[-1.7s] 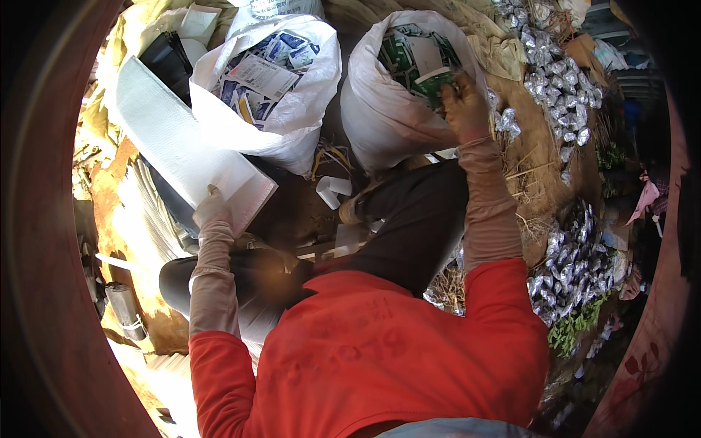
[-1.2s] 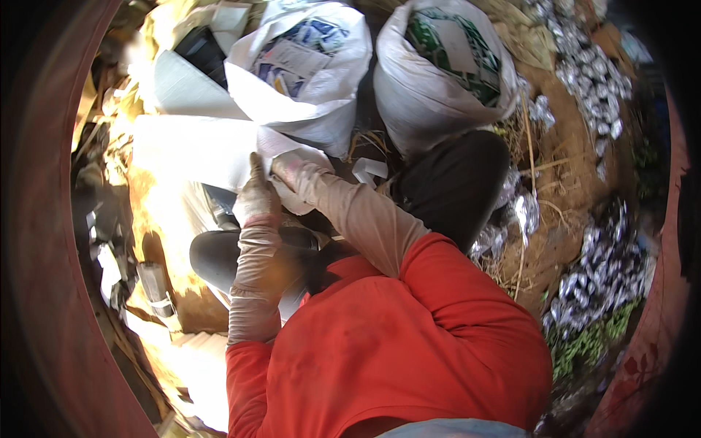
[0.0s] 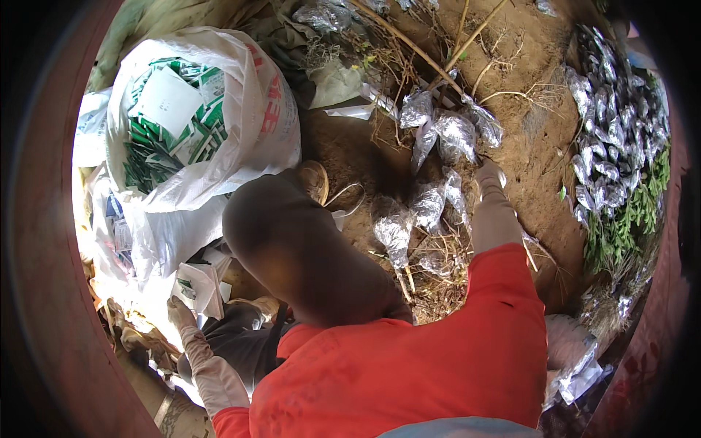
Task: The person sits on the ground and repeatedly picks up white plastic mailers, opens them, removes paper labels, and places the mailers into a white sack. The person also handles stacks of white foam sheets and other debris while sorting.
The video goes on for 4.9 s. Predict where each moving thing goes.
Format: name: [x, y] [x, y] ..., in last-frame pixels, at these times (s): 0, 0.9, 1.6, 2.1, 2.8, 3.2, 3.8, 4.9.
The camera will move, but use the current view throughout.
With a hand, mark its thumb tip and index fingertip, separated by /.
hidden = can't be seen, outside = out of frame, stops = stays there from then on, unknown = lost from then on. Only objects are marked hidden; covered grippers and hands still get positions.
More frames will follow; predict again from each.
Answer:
white bubble mailer: [148, 287] [156, 349] [153, 353] [153, 352] [146, 356] [144, 380] [147, 369] [150, 393]
sapling with plastic-wrapped roots: [460, 140] [263, 294] [257, 296] [247, 291] [208, 325] hidden hidden hidden
left hand: [172, 295]/[174, 296] [212, 304]/[199, 290] [202, 301]/[194, 287] [205, 292]/[203, 287] [181, 310]/[163, 299] [198, 343]/[192, 338] [212, 333]/[205, 331] [185, 361]/[182, 357]
right hand: [477, 165]/[483, 161] [261, 303]/[272, 299] [220, 299]/[223, 295] [284, 304]/[287, 299] [230, 338]/[229, 328] [181, 312]/[181, 306] [188, 306]/[183, 300] [182, 317]/[171, 317]

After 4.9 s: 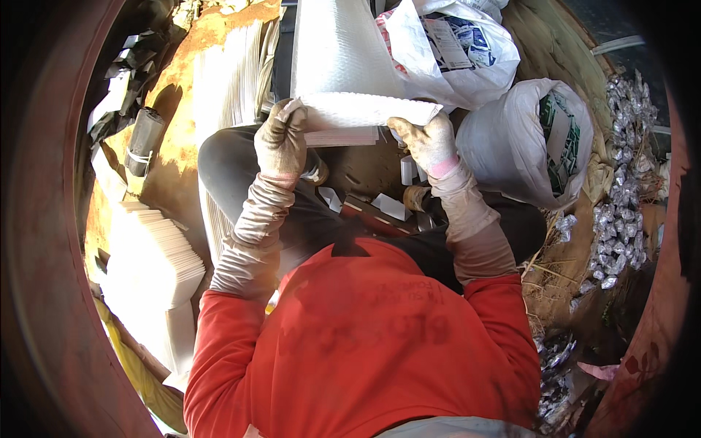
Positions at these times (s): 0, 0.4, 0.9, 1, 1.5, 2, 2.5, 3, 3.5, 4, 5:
white bubble mailer: [348, 60] [345, 86] [344, 81] [346, 81] [345, 84] [352, 54] stops
strip of shipping labels: [447, 45] [447, 45] [447, 45] [447, 45] [447, 45] [444, 40] [463, 41] [484, 77] [468, 86] [507, 81] [485, 112]
left hand: [315, 116]/[315, 109] [325, 140]/[320, 140] [334, 132]/[317, 139] [348, 136]/[318, 137] [316, 139]/[325, 154] [343, 118]/[328, 109] [404, 107]/[404, 93] [483, 83]/[479, 47] [459, 81]/[470, 72] [448, 114]/[469, 92] [467, 117]/[470, 115]
right hand: [396, 122]/[396, 104] [385, 144]/[392, 150] [365, 143]/[389, 129] [360, 140]/[387, 126] [388, 131]/[399, 136] [444, 60]/[466, 45] [479, 54]/[482, 50] [504, 95]/[498, 88] [531, 107]/[514, 99] [524, 107]/[514, 100] [505, 123]/[544, 103]

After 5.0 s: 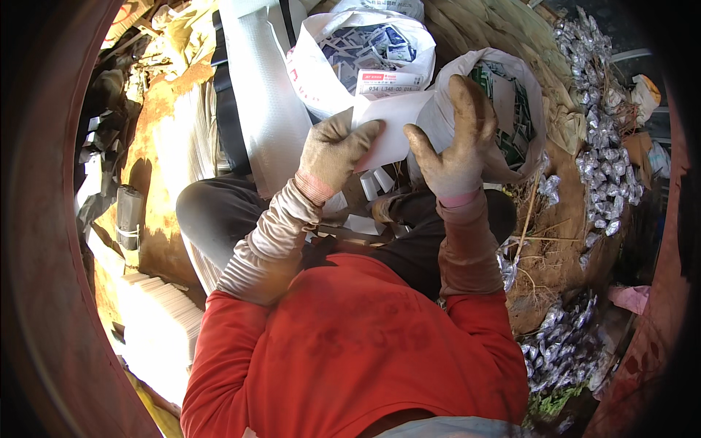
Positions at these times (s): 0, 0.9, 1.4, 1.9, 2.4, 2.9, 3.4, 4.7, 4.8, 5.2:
white bubble mailer: [268, 104] [268, 104] [268, 104] [268, 104] [268, 104] [268, 104] [262, 94] [262, 105] [246, 98] [135, 117]
strip of shipping labels: [389, 118] [400, 140] [379, 119] [375, 119] [381, 112] [404, 115] [372, 56] stops
printed shipping label: hidden hidden hidden hidden hidden [480, 191] [281, 159] [264, 91] [251, 81] [106, 94]
left hand: [376, 129]/[382, 125] [392, 148]/[396, 144] [353, 112]/[361, 118] [342, 98]/[350, 99] [351, 95]/[358, 99] [361, 71]/[362, 73] [314, 151]/[307, 134] [291, 155]/[293, 163] [281, 145]/[290, 151] [140, 148]/[151, 141]
right hand: [412, 122]/[446, 84] [427, 123]/[436, 122] [516, 170]/[475, 192] [404, 173]/[411, 138] [414, 180]/[415, 179] [513, 200]/[517, 200] [279, 123]/[276, 104] [318, 178]/[318, 176] [311, 172]/[313, 170] [257, 166]/[260, 132]

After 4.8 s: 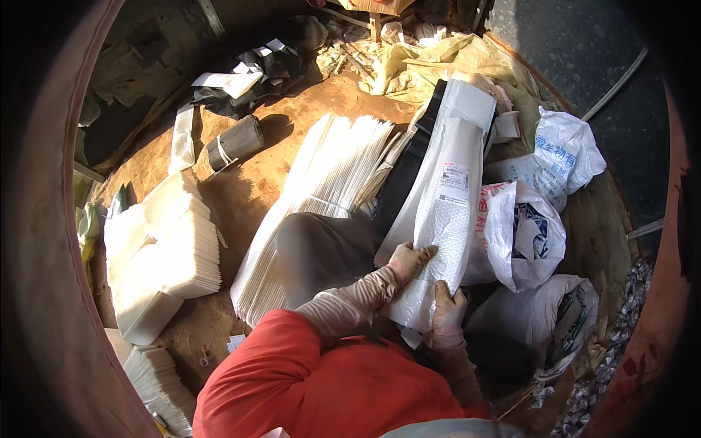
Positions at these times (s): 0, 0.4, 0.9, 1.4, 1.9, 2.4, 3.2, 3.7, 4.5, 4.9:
white bubble mailer: [449, 197] [380, 117] hidden hidden hidden hidden hidden hidden hidden hidden
white bubble mailer: hidden [440, 183] [440, 183] [440, 183] [439, 184] [439, 199] [429, 167] [434, 177] [425, 195] [429, 200]
sapling with plastic-wrapped roots: hidden hidden hidden hidden hidden hidden outside [484, 415] outside [475, 360]
printed shipping label: [453, 183] [373, 65] hidden hidden hidden hidden hidden hidden hidden hidden
bunch of small sachets: hidden hidden hidden hidden [552, 256] [509, 250] [460, 232] [434, 224] [437, 239] hidden
left hand: [434, 247]/[429, 252] [357, 141]/[361, 143] [376, 171]/[376, 154] [394, 256]/[409, 233] [400, 253]/[410, 233] [414, 242]/[420, 230] [445, 218]/[448, 209] [438, 218]/[437, 204] [446, 238]/[440, 222] [460, 253]/[456, 247]
right hand: [437, 283]/[435, 280] [430, 257]/[447, 235] [428, 313]/[432, 304] [552, 320]/[554, 310] [546, 259]/[548, 249] [505, 260]/[507, 253] [464, 298]/[467, 293] [484, 417]/[490, 425] outside [493, 380]/[488, 368]

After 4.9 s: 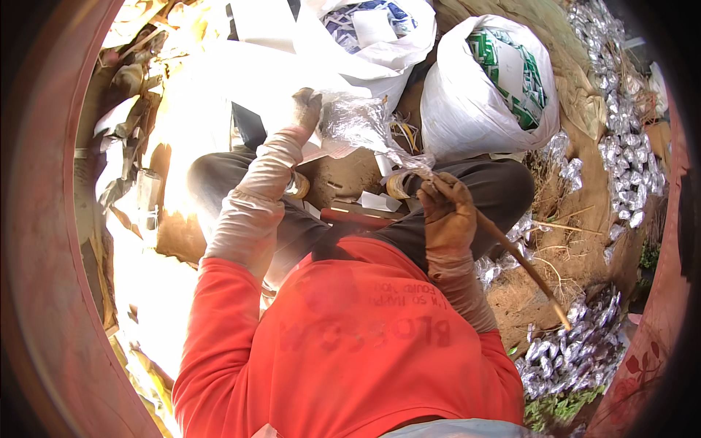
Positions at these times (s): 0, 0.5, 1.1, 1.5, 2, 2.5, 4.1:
white bubble mailer: [257, 88] [277, 77] [265, 75] [257, 89] [272, 80] [297, 105] [296, 113]
sapling with plastic-wrapped roots: [427, 175] [381, 169] [368, 190] [388, 192] hidden hidden hidden
left hand: [320, 96]/[316, 95] [350, 90]/[345, 88] [318, 87]/[315, 91] [319, 91]/[317, 88] [346, 153]/[360, 138] [325, 178]/[326, 165] [301, 147]/[288, 156]
right hand: [463, 182]/[445, 173] [397, 226]/[409, 200] [435, 295]/[435, 290] [462, 293]/[460, 288] [354, 140]/[347, 142] [334, 136]/[328, 129] [346, 149]/[365, 130]

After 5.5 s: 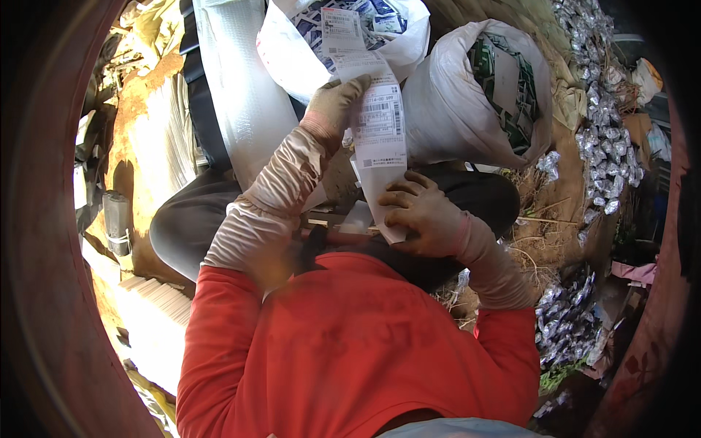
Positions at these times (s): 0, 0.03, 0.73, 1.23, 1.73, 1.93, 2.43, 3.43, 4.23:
white bubble mailer: [254, 104] [254, 104] [254, 104] [250, 105] [261, 99] [254, 87] [123, 130] hidden hidden
strip of shipping labels: [372, 115] [371, 116] [372, 85] [331, 50] stops
printed shipping label: hidden hidden [465, 134] [259, 107] [270, 109] [280, 105] [131, 106] hidden hidden
left hand: [365, 77]/[371, 81] [364, 79]/[370, 82] [367, 80]/[376, 86] [285, 178]/[248, 176] [290, 178]/[284, 177] [286, 168]/[286, 170] [172, 176]/[181, 163] [283, 182]/[284, 144] [257, 150]/[252, 126]
right hand: [400, 235]/[394, 217] [402, 233]/[396, 211] [505, 130]/[516, 128] [260, 96]/[267, 72] [253, 111]/[252, 84] [292, 150]/[299, 125] [213, 138]/[217, 109] [400, 14]/[399, 9] [484, 84]/[488, 79]

